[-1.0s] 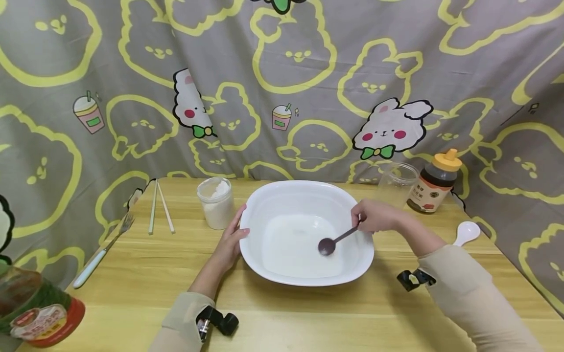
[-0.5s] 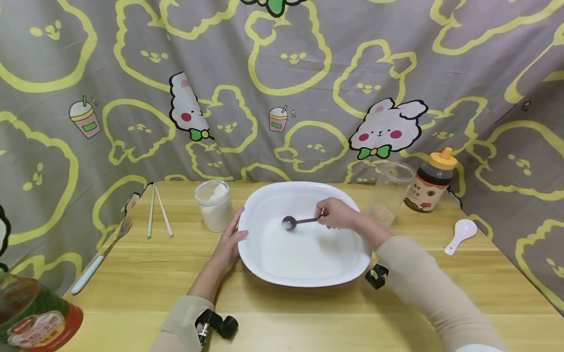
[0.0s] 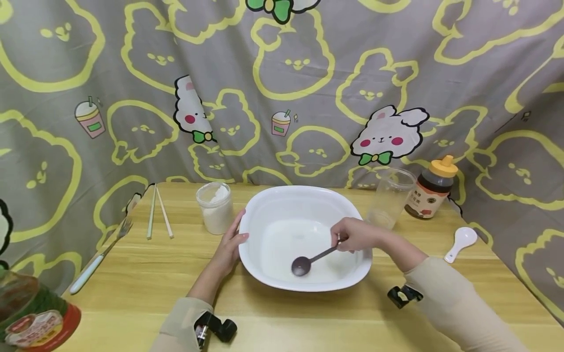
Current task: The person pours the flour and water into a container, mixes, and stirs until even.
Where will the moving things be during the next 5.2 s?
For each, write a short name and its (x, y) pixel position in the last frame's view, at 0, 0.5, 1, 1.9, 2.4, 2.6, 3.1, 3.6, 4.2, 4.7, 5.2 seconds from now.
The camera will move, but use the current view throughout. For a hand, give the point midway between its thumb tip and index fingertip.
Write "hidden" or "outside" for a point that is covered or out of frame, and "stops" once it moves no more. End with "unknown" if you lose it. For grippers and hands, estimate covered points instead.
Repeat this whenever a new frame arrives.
brown long-handled spoon: (316, 257) (317, 228) (307, 260) (297, 247) (340, 233) (323, 223) (295, 253) (322, 232) (302, 263) (341, 231) (295, 228)
right hand: (338, 249) (335, 228) (330, 253) (319, 246) (358, 229) (339, 224) (318, 248) (340, 230) (325, 254) (360, 227) (311, 232)

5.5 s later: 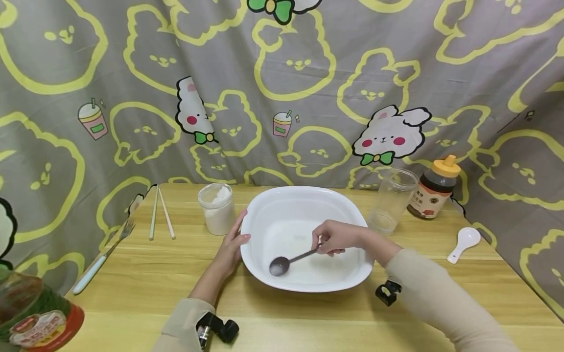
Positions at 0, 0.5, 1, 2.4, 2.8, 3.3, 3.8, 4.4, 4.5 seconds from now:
brown long-handled spoon: (295, 258) (349, 238) (301, 221) (292, 234) (321, 262) (315, 230) (331, 247) (303, 247) (310, 255)
right hand: (318, 253) (365, 232) (317, 226) (309, 238) (341, 251) (334, 231) (351, 238) (325, 244) (331, 247)

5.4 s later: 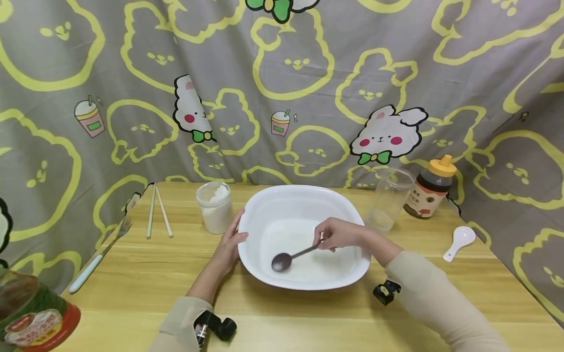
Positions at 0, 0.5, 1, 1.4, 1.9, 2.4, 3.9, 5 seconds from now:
brown long-handled spoon: (298, 253) (333, 225) (293, 248) (336, 248) (308, 226) (322, 248) (315, 225) (315, 236)
right hand: (319, 248) (348, 225) (314, 246) (354, 240) (325, 228) (342, 240) (332, 227) (337, 234)

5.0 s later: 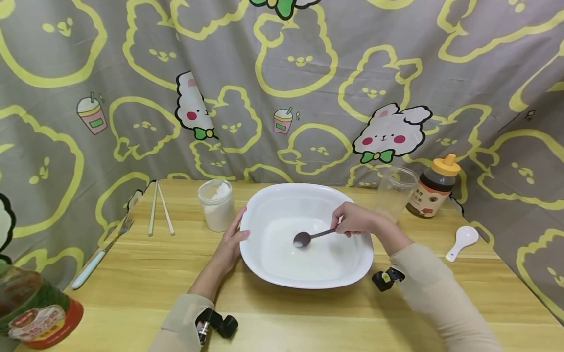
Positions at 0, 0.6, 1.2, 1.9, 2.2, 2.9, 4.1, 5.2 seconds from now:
brown long-handled spoon: (317, 235) (314, 224) (333, 227) (335, 233) (317, 228) (326, 223) (302, 236) (300, 249)
right hand: (339, 233) (333, 228) (352, 227) (355, 230) (336, 230) (345, 224) (323, 237) (324, 246)

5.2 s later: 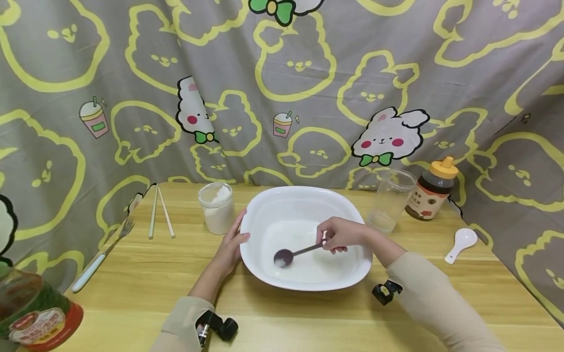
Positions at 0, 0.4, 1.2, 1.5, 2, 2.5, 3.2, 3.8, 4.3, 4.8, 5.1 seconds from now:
brown long-handled spoon: (300, 251) (333, 239) (320, 259) (338, 237) (295, 234) (335, 252) (294, 229) (333, 264) (345, 233) (310, 221) (292, 249)
right hand: (323, 248) (351, 233) (342, 250) (357, 231) (315, 235) (357, 241) (311, 233) (354, 252) (362, 228) (325, 226) (315, 246)

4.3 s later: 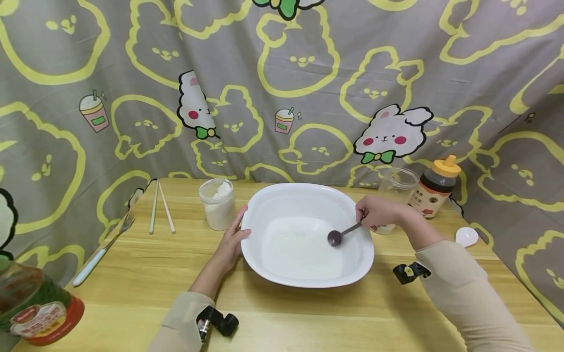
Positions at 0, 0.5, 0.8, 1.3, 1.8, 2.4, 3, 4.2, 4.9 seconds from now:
brown long-handled spoon: (347, 231) (312, 219) (294, 246) (340, 247) (308, 232) (325, 225) (337, 239) (319, 225) (333, 229)
right hand: (364, 226) (327, 224) (317, 244) (362, 238) (329, 234) (343, 226) (355, 233) (336, 228) (349, 229)

